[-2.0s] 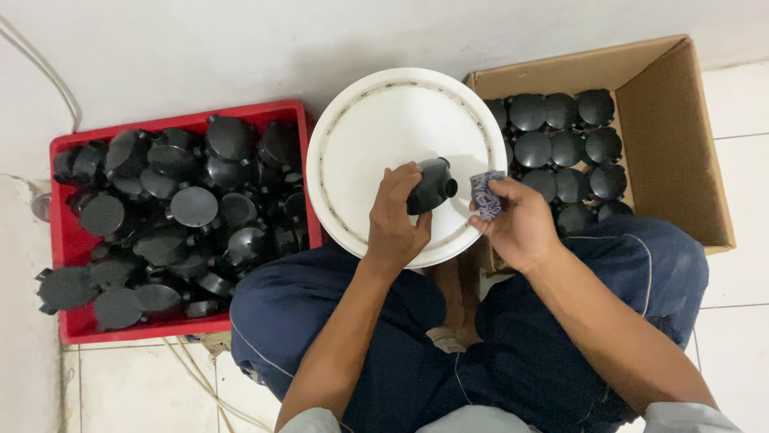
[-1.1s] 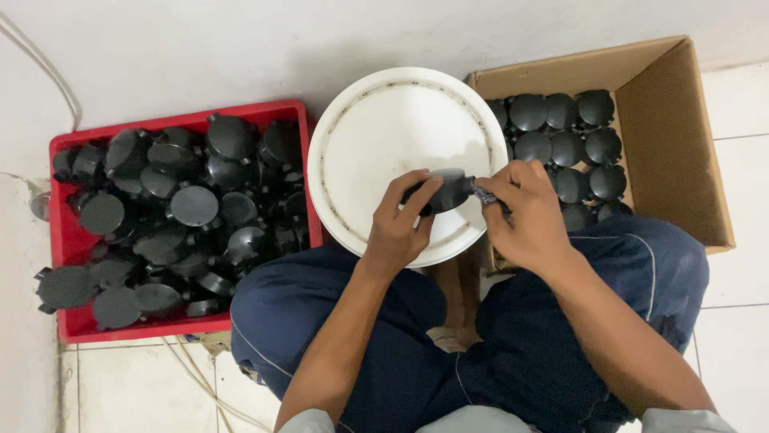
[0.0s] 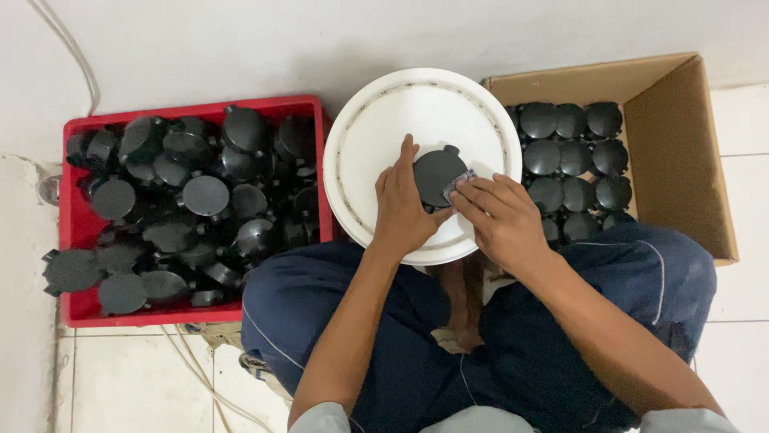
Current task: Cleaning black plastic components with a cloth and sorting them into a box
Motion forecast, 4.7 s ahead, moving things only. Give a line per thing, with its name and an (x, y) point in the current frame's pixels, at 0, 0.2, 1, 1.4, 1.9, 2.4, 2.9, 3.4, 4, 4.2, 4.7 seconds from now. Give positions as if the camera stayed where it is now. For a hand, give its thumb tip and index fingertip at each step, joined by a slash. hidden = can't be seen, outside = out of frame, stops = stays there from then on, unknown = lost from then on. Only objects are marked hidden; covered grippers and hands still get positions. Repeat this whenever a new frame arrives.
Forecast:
black round plastic component: (439, 177) (438, 179) (438, 179) (441, 185) (442, 183) (441, 181) (441, 185) (450, 170) (438, 179) (437, 188) (422, 173)
small blue patterned cloth: (459, 186) (461, 175) (433, 177) (454, 169) (431, 166) (430, 178) (444, 155) (503, 173) (460, 193) (459, 195) (470, 170)
left hand: (452, 212)/(409, 138) (448, 213)/(406, 137) (450, 210)/(399, 139) (451, 219)/(412, 143) (452, 214)/(415, 141) (449, 212)/(406, 144) (452, 215)/(417, 144) (463, 195)/(441, 140) (400, 167)/(432, 152) (396, 170)/(438, 145) (365, 170)/(407, 138)
right hand: (467, 207)/(452, 196) (470, 189)/(453, 178) (442, 200)/(425, 191) (462, 188)/(447, 175) (439, 188)/(422, 182) (443, 204)/(422, 198) (450, 184)/(431, 171) (523, 184)/(505, 168) (470, 202)/(454, 197) (473, 203)/(456, 200) (494, 180)/(474, 166)

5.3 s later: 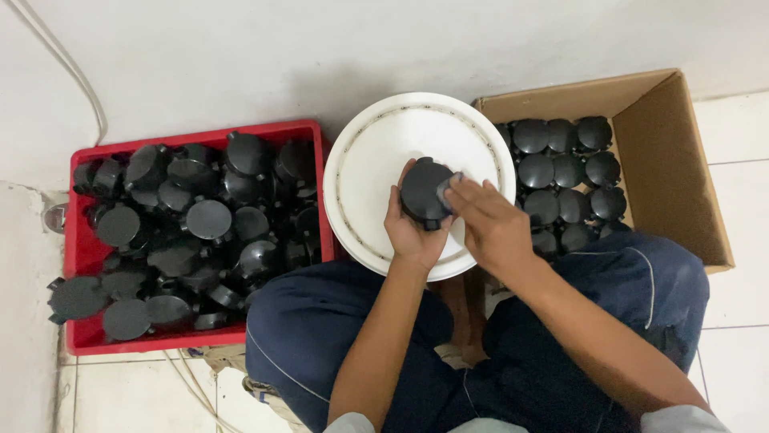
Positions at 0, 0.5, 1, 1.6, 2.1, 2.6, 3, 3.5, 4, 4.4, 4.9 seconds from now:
black round plastic component: (427, 191) (428, 193) (428, 192) (397, 189) (422, 194) (464, 197) (551, 176) (573, 237) (556, 256) (555, 251) (555, 244)
small blue patterned cloth: (449, 190) (444, 205) (419, 206) (451, 187) (458, 195) stops
left hand: (392, 186)/(410, 161) (392, 187)/(413, 160) (395, 188)/(415, 159) (360, 191)/(373, 162) (386, 185)/(412, 160) (431, 179)/(458, 159) (523, 149)/(560, 133) (554, 207)/(558, 212) (537, 252)/(530, 265) (533, 234)/(530, 251) (529, 232)/(526, 241)
right hand: (465, 209)/(446, 196) (459, 229)/(437, 218) (433, 226)/(413, 223) (465, 198)/(451, 185) (438, 225)/(453, 159) (504, 142)/(503, 135) (643, 183)/(668, 109) (595, 233)/(591, 213) (571, 250)/(572, 238) (573, 254)/(571, 244) (584, 249)/(574, 238)

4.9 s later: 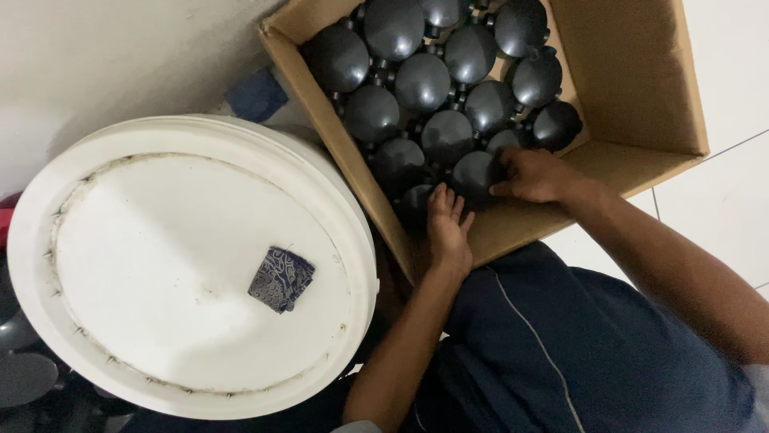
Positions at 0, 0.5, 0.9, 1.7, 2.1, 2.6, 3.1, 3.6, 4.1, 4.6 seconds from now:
black round plastic component: (36, 279) (36, 279) (36, 279) (36, 279) (36, 279) (36, 279) (36, 279) (36, 279) (22, 283) outside
left hand: (437, 189)/(441, 184) (420, 195)/(421, 186) (419, 192)/(420, 184) (423, 196)/(423, 188) (433, 191)/(425, 179) (403, 338)/(397, 262) outside outside (103, 303)/outside (41, 324)/outside
right hand: (511, 187)/(498, 163) (508, 185)/(490, 165) (507, 183)/(496, 162) (503, 186)/(513, 181) (510, 181)/(507, 149) (633, 169)/(637, 110) (370, 366)/(343, 319) (12, 408)/outside (67, 302)/outside (18, 322)/outside

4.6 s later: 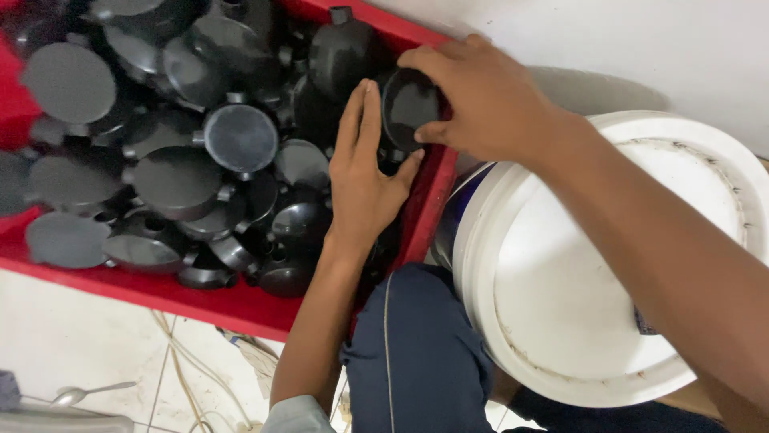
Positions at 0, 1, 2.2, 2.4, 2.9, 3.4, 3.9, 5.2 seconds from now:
small blue patterned cloth: (645, 320) (645, 320) (676, 341) (677, 362) (672, 380) (687, 380) (660, 325) (702, 304)
black round plastic component: (410, 108) (694, 364) (734, 399) (734, 399) (734, 399) (734, 399) (734, 399) (727, 409)
left hand: (416, 151)/(372, 88) (618, 348)/(735, 366) (727, 363)/(733, 342) (722, 373)/(720, 356) (702, 387)/(700, 370) (736, 429)/(724, 361) (700, 365)/(680, 329) (660, 405)/(719, 311)
right hand: (420, 137)/(405, 68) (647, 364)/(703, 317) (739, 380)/(759, 361) (757, 406)/outside (751, 431)/(758, 431) (743, 408)/(739, 397) (709, 408)/(700, 383) (754, 351)/(755, 336)

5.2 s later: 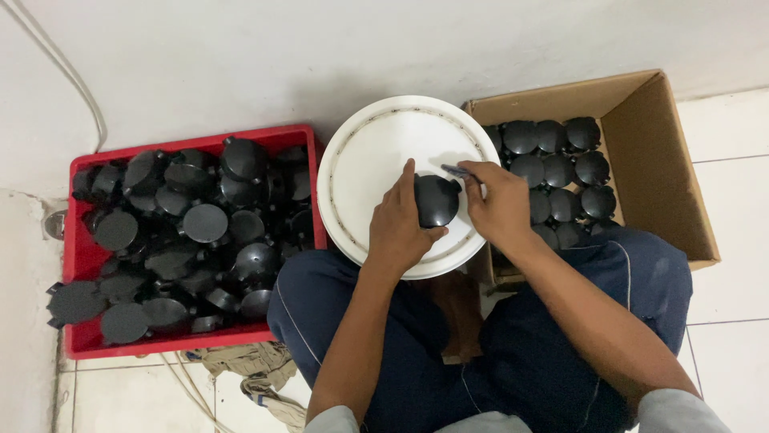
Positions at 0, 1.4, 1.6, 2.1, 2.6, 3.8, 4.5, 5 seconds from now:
small blue patterned cloth: (458, 172) (427, 177) (438, 197) (428, 182) (435, 179) (443, 192) (415, 172) (403, 155)
black round plastic component: (434, 201) (433, 198) (433, 198) (433, 199) (434, 199) (425, 186) (412, 171) (409, 173)
left hand: (444, 231)/(410, 160) (448, 229)/(398, 154) (444, 228)/(398, 155) (446, 231)/(405, 152) (451, 234)/(407, 156) (439, 220)/(387, 148) (431, 200)/(377, 138) (430, 203)/(378, 139)
right hand: (469, 175)/(457, 166) (438, 194)/(420, 184) (444, 222)/(427, 219) (439, 204)/(421, 194) (445, 195)/(429, 183) (460, 203)/(441, 192) (423, 191)/(406, 184) (418, 162)/(403, 155)

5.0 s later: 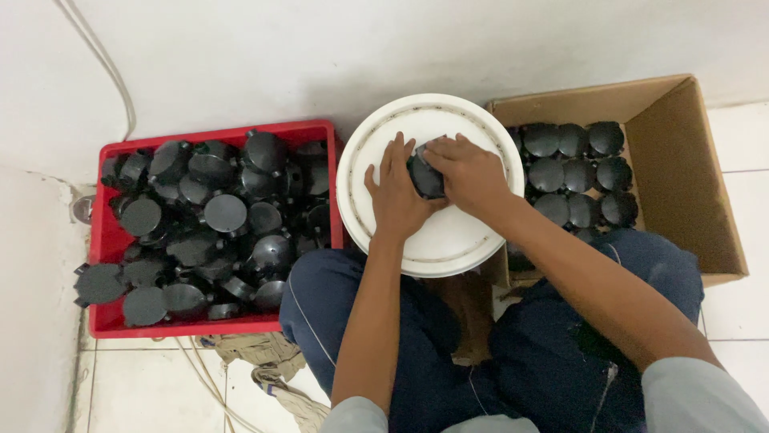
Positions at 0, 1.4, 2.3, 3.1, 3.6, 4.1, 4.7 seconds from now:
small blue patterned cloth: (424, 153) (450, 162) hidden (431, 165) (419, 150) (444, 166) (444, 176)
right hand: (439, 160)/(424, 153) (466, 173)/(448, 162) (429, 173)/(411, 168) (433, 191)/(417, 186) (436, 158)/(419, 151) (460, 177)/(443, 170) (463, 189)/(443, 178)

